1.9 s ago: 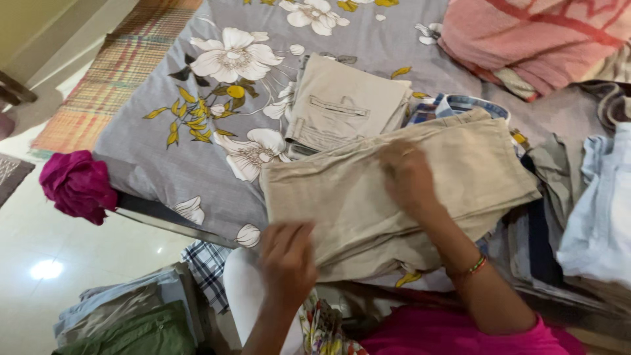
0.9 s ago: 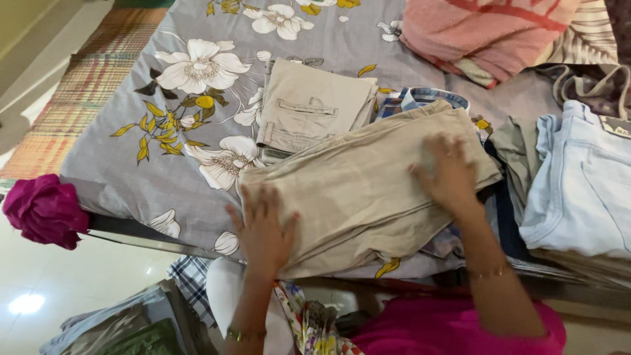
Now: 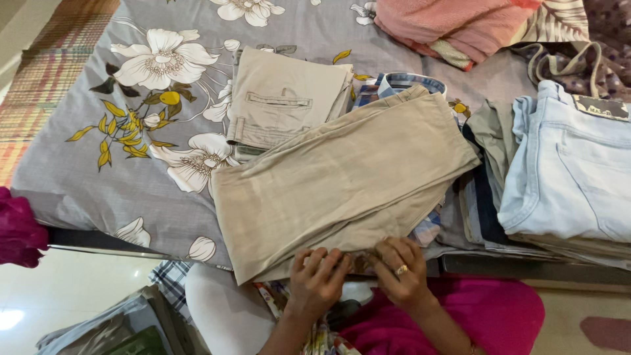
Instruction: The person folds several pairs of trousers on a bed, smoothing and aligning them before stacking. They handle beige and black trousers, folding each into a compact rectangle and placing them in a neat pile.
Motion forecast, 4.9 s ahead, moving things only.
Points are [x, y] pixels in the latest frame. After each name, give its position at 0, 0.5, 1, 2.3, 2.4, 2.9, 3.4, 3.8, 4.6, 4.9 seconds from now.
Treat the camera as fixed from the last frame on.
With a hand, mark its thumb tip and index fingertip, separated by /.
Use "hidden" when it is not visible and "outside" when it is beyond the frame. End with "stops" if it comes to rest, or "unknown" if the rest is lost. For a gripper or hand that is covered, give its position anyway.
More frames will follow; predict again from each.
beige trousers: [343, 185] [343, 184] [347, 185] [349, 186] [348, 186] [350, 187] [350, 184] [349, 185] [335, 191] [327, 194]
left hand: [345, 260]/[346, 255] [350, 271]/[357, 254] [336, 250]/[337, 242] [345, 237]/[318, 199] [350, 240]/[321, 201] [309, 193]/[302, 163] [314, 193]/[293, 163] [312, 193]/[274, 165] [235, 228]/[227, 231] [221, 242]/[218, 243]
right hand: [372, 259]/[374, 255] [376, 264]/[371, 255] [381, 244]/[376, 238] [365, 189]/[371, 151] [390, 172]/[402, 137] [320, 195]/[310, 162] [339, 173]/[345, 128] [384, 129]/[399, 95] [440, 114]/[457, 108] [429, 118]/[446, 108]

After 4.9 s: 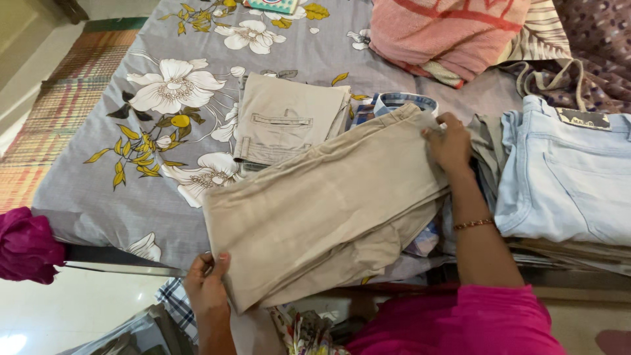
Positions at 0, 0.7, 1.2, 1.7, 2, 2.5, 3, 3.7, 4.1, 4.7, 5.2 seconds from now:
beige trousers: [327, 205] [342, 203] [304, 254] [359, 215] [368, 207] [364, 206] [368, 212] [374, 216] [380, 215] [374, 216] [374, 209]
left hand: [226, 253]/[223, 254] [251, 265]/[236, 257] [177, 275]/[173, 238] [460, 217]/[444, 195] [399, 264]/[390, 235] [380, 286]/[390, 250] [392, 307]/[407, 283] [285, 197]/[282, 187] [288, 202]/[286, 195] [270, 199]/[273, 194] [345, 221]/[334, 186]
right hand: [424, 130]/[440, 120] [379, 165]/[387, 134] [327, 312]/[293, 260] [428, 263]/[410, 237] [413, 241]/[422, 222] [413, 232]/[426, 206] [362, 205]/[373, 170] [328, 296]/[329, 253] [327, 297]/[328, 256] [327, 297]/[328, 258] [328, 294]/[340, 247]

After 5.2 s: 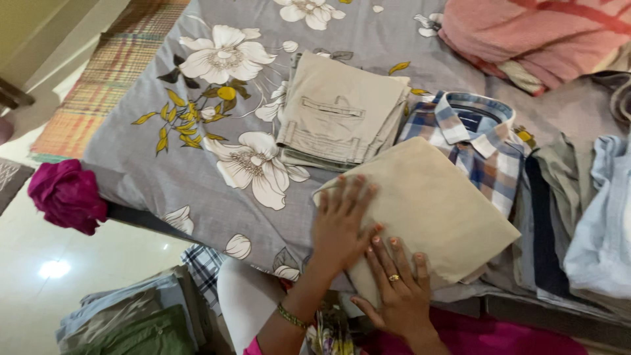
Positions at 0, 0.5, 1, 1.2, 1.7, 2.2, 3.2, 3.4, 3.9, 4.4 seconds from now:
beige trousers: [416, 215] [412, 222] [408, 226] [412, 231] [405, 168] [410, 177] [345, 111] [343, 107] [350, 103] [351, 97]
left hand: [382, 222]/[375, 184] [385, 225]/[365, 190] [377, 297]/[339, 261] [380, 290]/[343, 261] [363, 240]/[355, 188] [361, 242]/[335, 203] [298, 117]/[281, 111] [293, 119]/[282, 113] [337, 128]/[324, 102] [317, 183]/[312, 162]
right hand: [354, 294]/[373, 249] [401, 250]/[409, 216] [428, 250]/[445, 216] [416, 316]/[427, 256] [453, 187]/[472, 167] [469, 175]/[476, 152] [378, 113]/[392, 98] [377, 111]/[401, 82] [348, 132]/[347, 105] [317, 163]/[317, 144]

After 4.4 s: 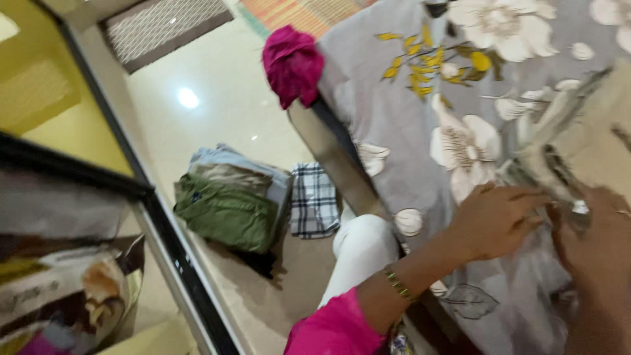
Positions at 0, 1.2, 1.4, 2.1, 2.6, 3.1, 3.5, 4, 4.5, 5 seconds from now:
black trousers: [260, 262] [264, 250] [268, 248] [267, 240] [540, 264] [563, 311] [564, 308] [489, 259] [502, 261] outside
olive green trousers: [225, 212] [225, 212] [224, 204] outside stops
left hand: [541, 224]/[553, 198] [277, 254]/[269, 254] [272, 247]/[258, 250] [267, 239]/[273, 228] [353, 240]/[335, 206] [465, 320]/[454, 273] outside/[519, 330] [299, 194]/[306, 201] [371, 213]/[345, 179] [398, 152]/[362, 101]
right hand: [553, 203]/[573, 183] [298, 256]/[289, 239] [295, 258]/[287, 235] [320, 252]/[297, 226] outside outside outside/[538, 352] outside [593, 339]/[625, 316] outside

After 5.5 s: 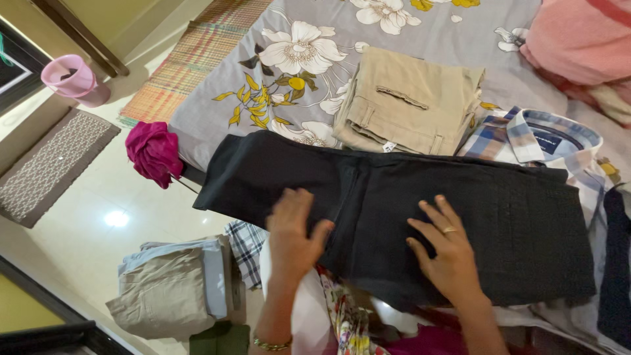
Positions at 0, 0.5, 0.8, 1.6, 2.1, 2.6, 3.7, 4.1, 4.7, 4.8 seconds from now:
black trousers: [394, 217] [393, 216] [394, 217] [407, 228] [425, 226] [421, 223] [410, 226] [418, 226] [403, 229] [395, 232]
left hand: [329, 224]/[304, 194] [329, 241]/[326, 205] [329, 216]/[325, 201] [415, 251]/[414, 223] [347, 224]/[350, 216] [278, 201]/[275, 188] [256, 228]/[240, 217] [275, 252]/[266, 220] [244, 245]/[238, 230] [230, 252]/[229, 235]
right hand: [411, 240]/[413, 223] [404, 240]/[406, 224] [405, 242]/[406, 227] [428, 236]/[431, 214] [416, 249]/[417, 222] [545, 264]/[562, 235] [545, 262]/[559, 232] [568, 260]/[581, 237] [552, 264]/[566, 231] [547, 264]/[562, 234]

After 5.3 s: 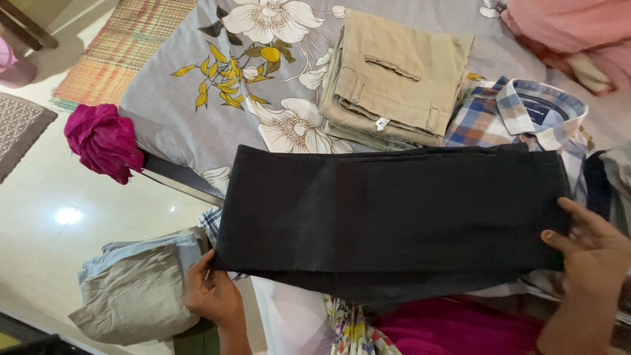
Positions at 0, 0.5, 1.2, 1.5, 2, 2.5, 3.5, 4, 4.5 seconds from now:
black trousers: [394, 219] [392, 218] [397, 224] [396, 225] [396, 224] [359, 226] [451, 207] [466, 210] [476, 210]
left hand: [219, 260]/[213, 251] [225, 241]/[220, 231] [235, 224]/[235, 235] [233, 226]/[232, 234] [245, 192]/[234, 206] [195, 190]/[192, 221] [475, 253]/[483, 235] [471, 288]/[480, 238] [474, 290]/[492, 253]
right hand: [541, 229]/[559, 203] [442, 229]/[444, 208] [308, 268]/[313, 216] [317, 234]/[327, 188] [320, 231]/[323, 193] [404, 221]/[419, 185] [521, 238]/[535, 214] [552, 226]/[594, 201] [435, 177]/[442, 145]

